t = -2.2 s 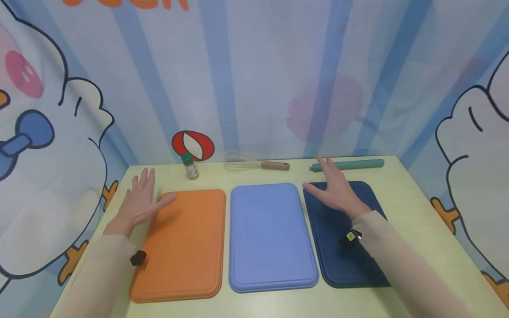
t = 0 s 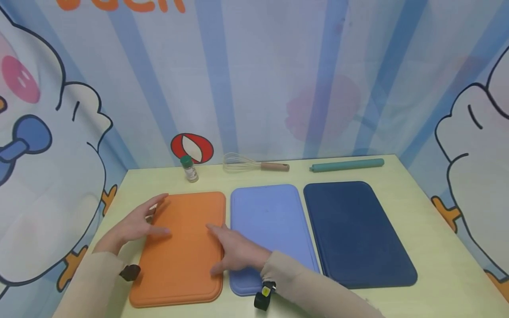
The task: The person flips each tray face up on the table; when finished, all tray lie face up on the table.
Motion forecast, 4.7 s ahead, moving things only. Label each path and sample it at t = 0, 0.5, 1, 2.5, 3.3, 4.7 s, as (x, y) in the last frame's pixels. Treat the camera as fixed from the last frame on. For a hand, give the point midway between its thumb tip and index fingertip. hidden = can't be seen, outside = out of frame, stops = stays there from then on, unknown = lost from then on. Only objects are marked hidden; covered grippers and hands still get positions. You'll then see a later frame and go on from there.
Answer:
orange tray: (181, 246) (182, 245) (179, 244) (177, 232) (180, 231) (192, 226)
left hand: (177, 207) (177, 205) (174, 201) (165, 189) (167, 185) (184, 172)
right hand: (211, 240) (211, 238) (211, 237) (206, 230) (200, 226) (164, 220)

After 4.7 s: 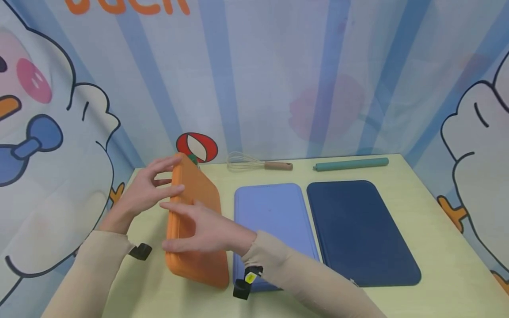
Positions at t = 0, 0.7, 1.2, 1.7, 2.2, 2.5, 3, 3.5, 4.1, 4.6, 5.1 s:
orange tray: (196, 223) (197, 221) (199, 220) (198, 220) (195, 220) (193, 221) (192, 221) (195, 215) stops
left hand: (189, 170) (194, 169) (198, 169) (207, 167) (211, 169) (215, 171) (216, 171) (205, 174) (187, 192) (184, 199) (176, 205)
right hand: (169, 216) (172, 218) (178, 219) (185, 218) (191, 213) (196, 211) (204, 212) (211, 207) (222, 205) (225, 204) (227, 206)

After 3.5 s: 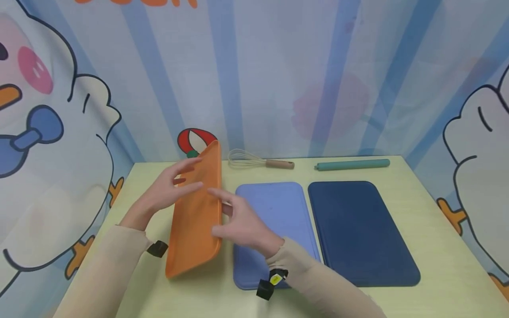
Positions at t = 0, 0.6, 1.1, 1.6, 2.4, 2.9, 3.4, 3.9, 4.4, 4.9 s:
orange tray: (197, 211) (202, 208) (202, 207) (199, 208) (195, 209) (192, 212) (189, 217) (188, 221) (187, 224) (187, 226)
left hand: (207, 170) (188, 188) (185, 195) (177, 201) (168, 201) (166, 201) (164, 204) (164, 208) (164, 212) (164, 216)
right hand: (214, 204) (224, 202) (228, 201) (230, 204) (231, 211) (231, 214) (229, 220) (229, 223) (226, 235) (226, 236)

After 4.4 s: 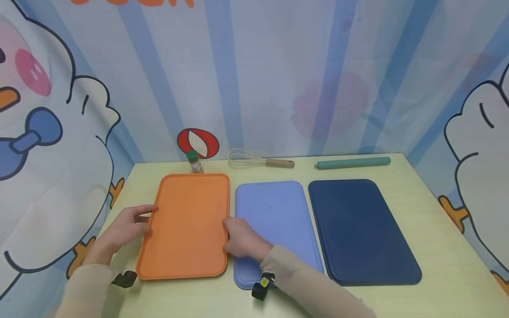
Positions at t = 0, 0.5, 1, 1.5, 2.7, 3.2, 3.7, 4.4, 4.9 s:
left hand: (164, 213) (164, 216) (166, 216) (167, 215) (182, 201) (205, 211) (232, 209) (249, 209) (252, 211)
right hand: (227, 235) (226, 236) (226, 236) (226, 236) (239, 221) (271, 213) (293, 212) (298, 225) (298, 230)

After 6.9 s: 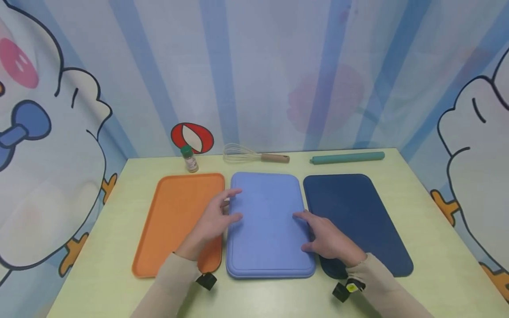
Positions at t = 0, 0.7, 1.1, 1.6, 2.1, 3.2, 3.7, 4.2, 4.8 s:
light blue tray: (268, 223) (267, 222) (266, 220) (266, 218) (266, 216) (268, 208) stops
left hand: (243, 199) (237, 189) (235, 187) (236, 182) (240, 177) (244, 164) (249, 163) (250, 161) (256, 158)
right hand: (294, 226) (294, 223) (293, 222) (291, 221) (279, 210) (246, 199) (242, 203) (245, 201) (250, 200)

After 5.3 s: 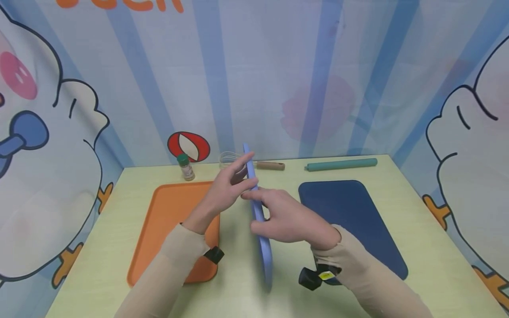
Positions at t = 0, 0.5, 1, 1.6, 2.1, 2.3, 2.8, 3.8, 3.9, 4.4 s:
light blue tray: (258, 216) (256, 216) (255, 214) (254, 213) (260, 206) (263, 204) stops
left hand: (256, 164) (260, 162) (263, 161) (259, 162) (246, 175) (241, 183) (240, 203) (232, 209) stops
right hand: (248, 204) (250, 202) (257, 199) (266, 200) (275, 195) (280, 193) (287, 191) (295, 195) (296, 196) (297, 202)

